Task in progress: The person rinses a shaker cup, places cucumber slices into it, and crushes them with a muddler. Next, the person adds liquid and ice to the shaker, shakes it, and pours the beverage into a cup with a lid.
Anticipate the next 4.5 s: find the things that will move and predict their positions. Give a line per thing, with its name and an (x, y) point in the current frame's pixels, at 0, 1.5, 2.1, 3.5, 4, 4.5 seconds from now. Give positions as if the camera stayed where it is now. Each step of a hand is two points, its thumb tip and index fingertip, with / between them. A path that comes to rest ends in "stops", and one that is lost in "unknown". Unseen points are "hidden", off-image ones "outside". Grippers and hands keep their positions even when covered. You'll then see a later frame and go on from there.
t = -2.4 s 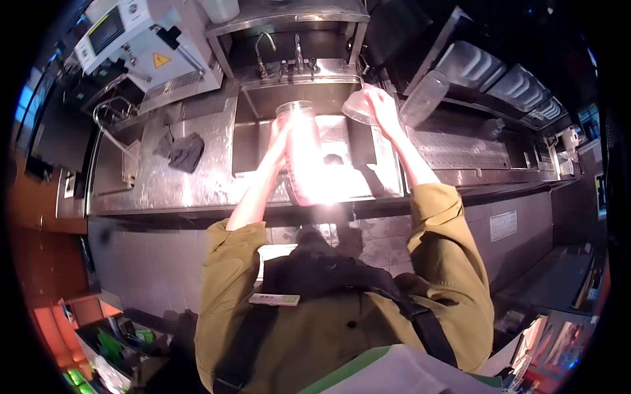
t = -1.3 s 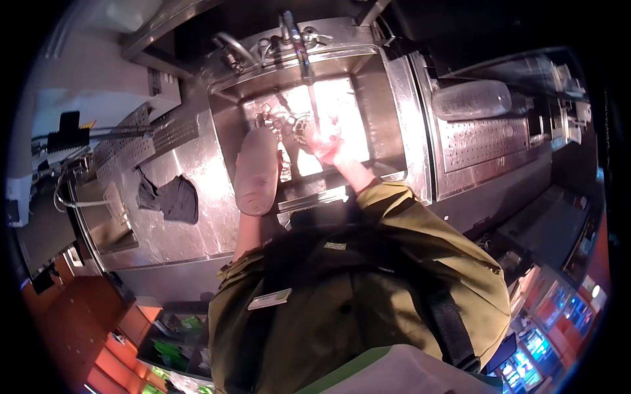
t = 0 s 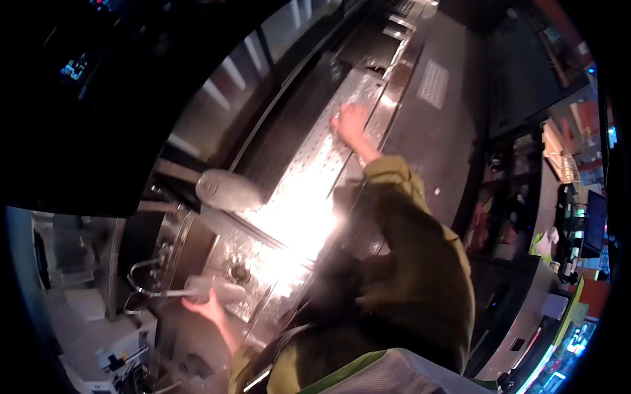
clear plastic shaker cup: (214, 290) (200, 295) (212, 298) (420, 89) (431, 103) (426, 80)
metal ice scoop: hidden hidden hidden hidden (345, 64) (346, 77)
left hand: (206, 292)/(180, 303) (194, 300)/(183, 298) (211, 299)/(218, 282) (432, 102)/(422, 119) (448, 107)/(444, 136) (429, 69)/(427, 104)
right hand: (332, 120)/(340, 108) (159, 272)/(166, 258) (312, 225)/(313, 211) (365, 89)/(360, 90) (354, 59)/(355, 59) (348, 75)/(351, 75)

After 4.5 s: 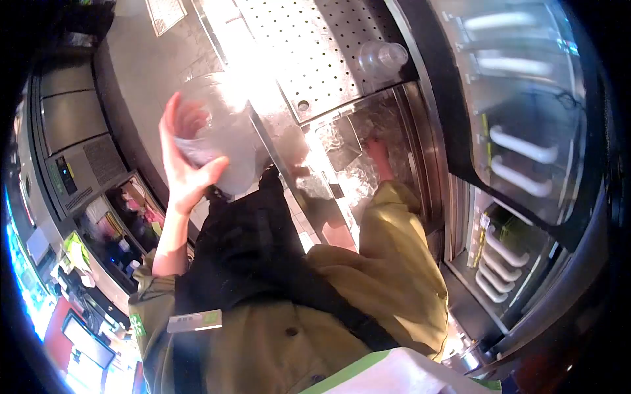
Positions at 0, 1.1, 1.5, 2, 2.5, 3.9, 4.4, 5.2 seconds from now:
clear plastic shaker cup: (217, 133) (395, 152) (339, 242) (333, 389) (343, 388) (421, 366) (423, 357) (425, 358)
metal ice scoop: (367, 133) (443, 233) hidden hidden hidden hidden hidden hidden
left hand: (228, 158)/(176, 94) (344, 158)/(428, 112) (289, 266)/(382, 200) (315, 389)/(350, 385) (346, 393)/(362, 384) (417, 369)/(423, 365) (418, 361)/(425, 354) (418, 360)/(430, 357)
right hand: (368, 136)/(365, 141) (465, 274)/(448, 276) (374, 165)/(378, 162) (320, 350)/(326, 347) (329, 358)/(329, 355) (432, 345)/(435, 342) (431, 353)/(430, 350) (429, 355)/(427, 357)

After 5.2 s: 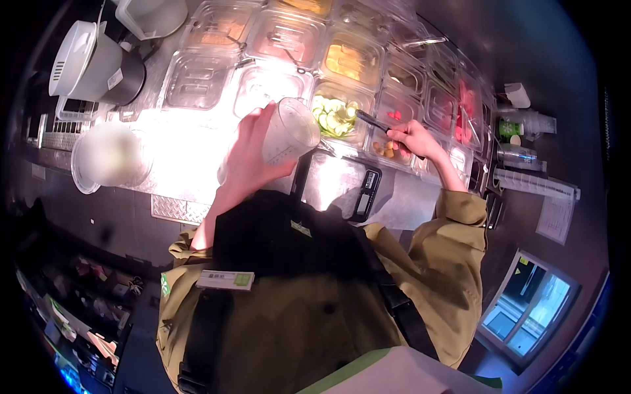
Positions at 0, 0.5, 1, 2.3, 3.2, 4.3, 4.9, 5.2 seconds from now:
clear plastic shaker cup: (289, 131) (319, 131) (272, 127) (282, 153) stops
black-handled metal tongs: (378, 123) (383, 120) (339, 128) (345, 117) (357, 114) (350, 118) (346, 118) (359, 115)
left hand: (287, 163)/(270, 105) (308, 168)/(295, 102) (275, 164)/(240, 119) (297, 179)/(268, 129) stops
right hand: (392, 134)/(398, 146) (408, 147)/(394, 132) (347, 139)/(349, 140) (353, 128)/(364, 125) (368, 112)/(370, 108) (362, 121)/(370, 133) (353, 120)/(368, 127) (372, 122)/(382, 125)

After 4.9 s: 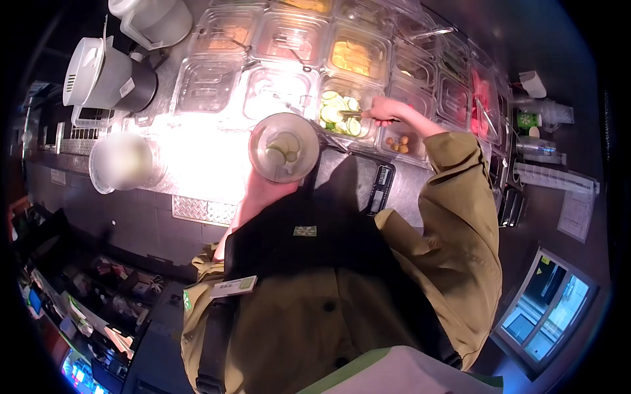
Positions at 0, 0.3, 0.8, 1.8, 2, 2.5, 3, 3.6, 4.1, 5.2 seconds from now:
clear plastic shaker cup: (283, 148) (284, 147) (291, 139) (223, 225) (166, 254) (94, 281) (57, 181) (90, 158) stops
black-handled metal tongs: (357, 114) (370, 110) (384, 106) (366, 115) (318, 94) (362, 120) stops
long translucent white muddler: hidden hidden hidden hidden hidden (105, 140) (51, 185) (34, 177) (42, 162) (60, 131)
spray nozzle with black hose: hidden hidden hidden hidden hidden hidden (107, 87) (107, 87) (107, 87) (45, 150)
left hand: (300, 178)/(263, 129) (302, 178)/(265, 128) (303, 171)/(269, 120) (232, 237)/(171, 242) (181, 267)/(137, 280) (101, 288)/(80, 299) (59, 198)/(38, 190) (72, 189)/(62, 146) (39, 141)/(47, 142) (64, 115)/(66, 124)
right hand: (363, 116)/(378, 121) (381, 116)/(392, 119) (403, 126)/(409, 121) (352, 121)/(365, 103) (279, 112)/(289, 90) (113, 171)/(113, 163) (54, 188)/(48, 180) unknown

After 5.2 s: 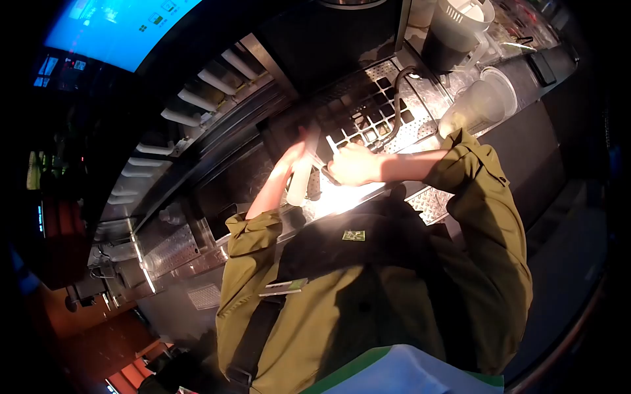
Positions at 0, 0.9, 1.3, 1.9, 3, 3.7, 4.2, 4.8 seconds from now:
clear plastic shaker cup: (471, 108) (471, 108) (471, 108) (471, 108) (478, 116) (472, 123) (473, 119) (475, 116)
long translucent white muddler: (304, 165) (297, 166) (295, 147) (452, 87) (571, 100) (534, 91) (521, 88) (532, 79)
spray nozzle with black hose: (330, 170) (338, 149) (394, 69) hidden (418, 57) stops
left hand: (310, 135)/(318, 148) (303, 149)/(314, 151) (293, 123)/(310, 134) (405, 86)/(402, 76) (500, 118)/(502, 92) (499, 119)/(502, 92) (500, 115)/(502, 87) (498, 117)/(497, 84)
right hand: (341, 175)/(346, 168) (342, 160)/(357, 152) (391, 80)/(391, 74) (484, 83)/(500, 76) unknown

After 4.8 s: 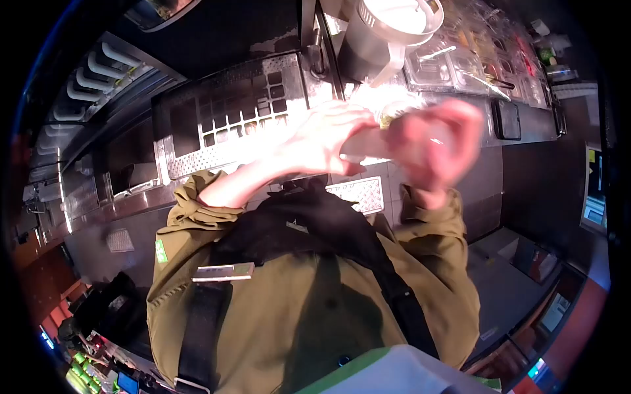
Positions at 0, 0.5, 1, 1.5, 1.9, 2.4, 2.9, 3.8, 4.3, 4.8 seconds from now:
clear plastic shaker cup: (352, 146) (349, 152) (352, 157) (355, 149) (360, 150) (368, 133) (367, 140) (347, 151) (348, 146) (347, 144)
long translucent white muddler: (389, 143) (415, 155) (455, 186) (411, 149) (486, 217) (390, 151) (418, 166) (440, 163) (452, 180) (427, 160)
left hand: (353, 164)/(373, 121) (356, 161)/(376, 124) (358, 165)/(380, 130) (365, 163)/(380, 126) (364, 163)/(378, 136) (366, 164)/(377, 131) (367, 162)/(376, 130) stops
right hand: (432, 169)/(443, 134) (523, 247)/(539, 173) (551, 294)/(565, 249) (450, 173)/(449, 127) (538, 251)/(545, 191) (432, 144)/(433, 110) (484, 190)/(460, 159) (485, 219)/(472, 163) (505, 245)/(519, 184) (437, 180)/(437, 138)

